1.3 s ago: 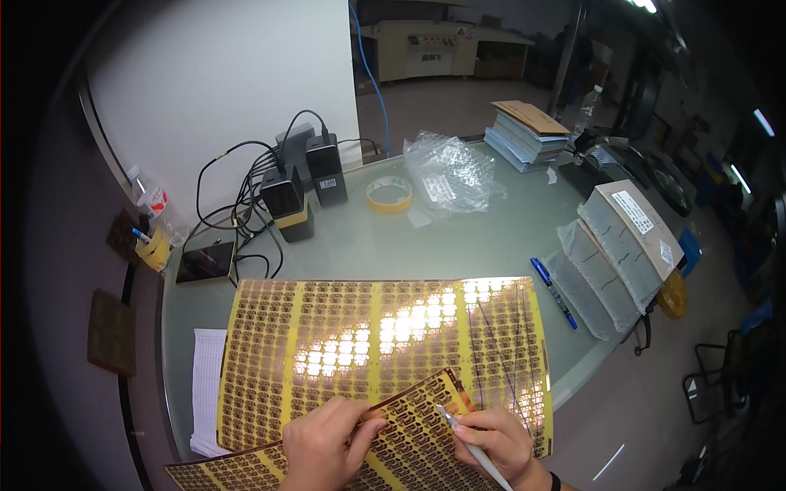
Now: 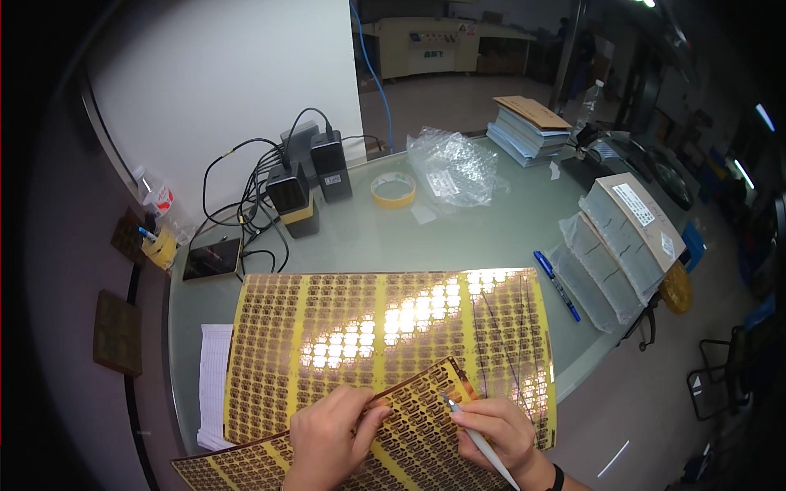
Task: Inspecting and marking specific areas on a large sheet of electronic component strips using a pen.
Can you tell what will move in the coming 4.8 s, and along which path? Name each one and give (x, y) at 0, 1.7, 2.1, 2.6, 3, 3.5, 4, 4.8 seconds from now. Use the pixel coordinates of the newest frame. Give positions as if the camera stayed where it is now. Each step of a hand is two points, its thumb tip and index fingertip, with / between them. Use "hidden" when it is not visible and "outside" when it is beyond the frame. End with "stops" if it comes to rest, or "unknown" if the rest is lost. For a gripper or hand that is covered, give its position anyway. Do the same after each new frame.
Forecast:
white pen-shaped craft knife: (483, 446) (484, 443) (503, 429) (520, 411) (521, 408) (546, 406) (577, 454) (539, 462)
left hand: (388, 409)/(372, 404) (380, 407)/(366, 404) (375, 403)/(369, 401) (372, 398)/(369, 395) (372, 396)/(367, 393) (369, 392)/(365, 389) (369, 389)/(364, 383) (367, 389)/(363, 380)
right hand: (462, 424)/(462, 413) (455, 425)/(468, 415) (472, 419)/(483, 405) (491, 403)/(497, 386) (490, 395)/(495, 382) (520, 387)/(515, 373) (565, 438)/(543, 422) (519, 442)/(511, 431)

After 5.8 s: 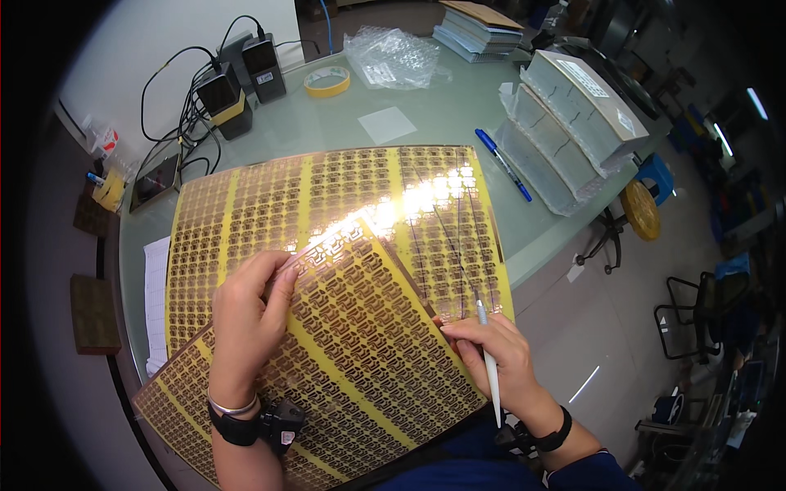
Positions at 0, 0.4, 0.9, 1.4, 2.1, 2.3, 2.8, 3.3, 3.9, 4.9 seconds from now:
white pen-shaped craft knife: (490, 361) (485, 360) (491, 361) (493, 359) (574, 317) (585, 315) (603, 313) (614, 312) (605, 321) (591, 331)
yellow and copper circuit sheet: (312, 361) (304, 370) (302, 372) (296, 385) (208, 386) (262, 490) (343, 379) (353, 316) (379, 289) (328, 295)
left hand: (289, 273)/(287, 263) (293, 270)/(289, 261) (179, 334)/(165, 291) (163, 449)/(164, 446) (118, 476)/(109, 458) unknown
right hand: (461, 341)/(451, 328) (453, 347)/(448, 329) (459, 344)/(453, 326) (460, 343)/(454, 323) (524, 283)/(519, 248) (618, 240)/(597, 213) (604, 282)/(591, 249) (612, 270)/(591, 248) (598, 269)/(584, 252) (582, 291)/(561, 260)

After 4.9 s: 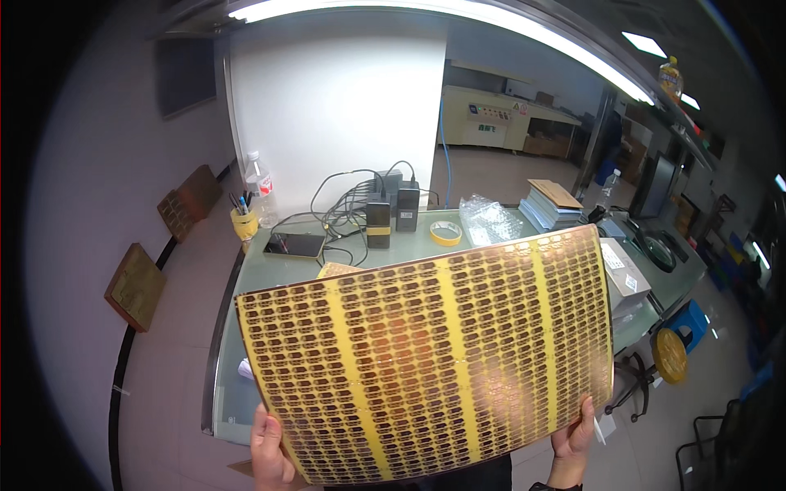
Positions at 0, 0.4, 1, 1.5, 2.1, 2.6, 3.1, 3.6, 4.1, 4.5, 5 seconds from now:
white pen-shaped craft knife: (596, 427) (579, 439) (561, 450) (573, 425) (554, 431) (602, 451) (628, 460) (643, 465) (527, 454) (507, 459) (572, 442)
yellow and copper circuit sheet: (436, 366) (427, 360) (413, 362) (383, 356) (361, 388) (590, 207) (746, 330) (615, 450) (516, 462) hidden hidden
yellow and copper circuit sheet: (260, 471) (260, 471) (260, 471) (260, 471) (260, 471) (260, 471) (281, 472) (278, 488) (228, 483) (145, 404) (210, 272)
left hand: (269, 413)/(277, 393) (235, 401)/(243, 388) (234, 407)/(247, 396) (203, 423)/(215, 409) (193, 425)/(200, 415) (223, 465)/(217, 458) (266, 470)/(258, 462) outside outside (133, 482)/(128, 477) (119, 428)/(122, 422)
right hand: (590, 397)/(579, 379) (558, 421)/(559, 391) (525, 435)/(520, 411) (557, 416)/(537, 390) (521, 416)/(506, 410) (638, 356)/(620, 344) (698, 403)/(692, 399) (653, 452)/(649, 456) (525, 447)/(526, 447) (494, 454)/(497, 448) (574, 421)/(576, 413)

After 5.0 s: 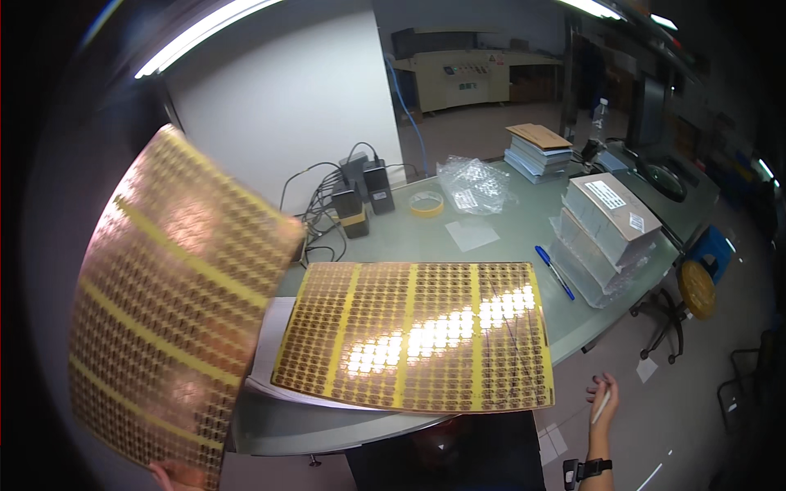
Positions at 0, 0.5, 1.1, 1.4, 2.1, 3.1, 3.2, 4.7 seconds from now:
white pen-shaped craft knife: (602, 405) (626, 388) (629, 383) (630, 379) (647, 367) (641, 379) (640, 382) (606, 411)
yellow and copper circuit sheet: (172, 313) (423, 321) (434, 343) (438, 345) (453, 343) (446, 349) (445, 351) (405, 358)
left hand: (155, 461)/(157, 455) (277, 403)/(287, 391) (298, 398)/(324, 404) (306, 398)/(326, 409) (308, 412)/(322, 422) (301, 424)/(315, 426) (302, 423)/(317, 426) (239, 399)/(251, 417)
right hand: (602, 382)/(603, 372) (629, 357)/(606, 335) (617, 345)/(603, 332) (616, 341)/(602, 329) (634, 329)/(620, 320) (634, 340)/(621, 332) (634, 339)/(620, 330) (587, 382)/(575, 389)

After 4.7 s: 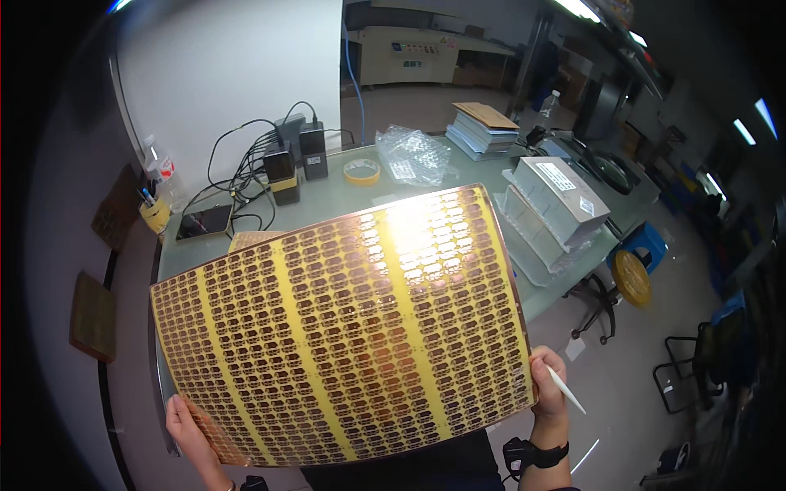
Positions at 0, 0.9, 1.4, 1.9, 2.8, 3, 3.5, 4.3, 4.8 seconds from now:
white pen-shaped craft knife: (562, 387) (552, 388) (553, 389) (554, 391) (551, 390) (549, 391) (554, 383) (474, 432) outside
yellow and copper circuit sheet: (350, 338) (350, 333) (353, 336) (360, 341) (353, 337) (351, 338) (351, 354) (277, 310) (288, 315)
left hand: (173, 394)/(189, 413) (168, 396)/(178, 391) (171, 395)/(184, 396) (173, 393)/(188, 397) (172, 395)/(185, 396) (171, 395)/(185, 396) (143, 397)/(163, 377) (244, 372)/(253, 357) (248, 365)/(261, 352)
right hand: (541, 358)/(528, 366) (527, 373)/(517, 375) (528, 376)/(517, 377) (527, 377)/(518, 379) (524, 377)/(516, 379) (523, 376)/(514, 378) (525, 360)/(499, 349) (451, 401)/(451, 384) outside

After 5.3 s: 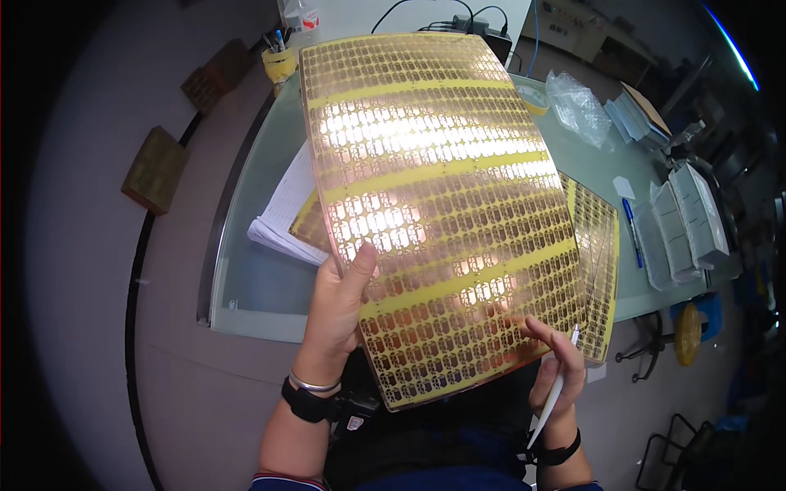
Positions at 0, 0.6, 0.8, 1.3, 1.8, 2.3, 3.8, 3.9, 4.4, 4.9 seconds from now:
white pen-shaped craft knife: (554, 390) (562, 386) (563, 387) (559, 388) (557, 387) (556, 387) (614, 373) (617, 374) (632, 373) (630, 375)
yellow and copper circuit sheet: (442, 209) (445, 199) (445, 196) (443, 196) (446, 196) (447, 197) (473, 204) (474, 203) (483, 203) (487, 205)
right hand: (541, 358)/(546, 336) (553, 367)/(550, 327) (553, 368)/(549, 331) (549, 370)/(546, 332) (546, 367)/(543, 332) (546, 364)/(542, 331) (621, 330)/(615, 308) (626, 330)/(617, 309) (636, 336)/(626, 316) (634, 336)/(626, 316)

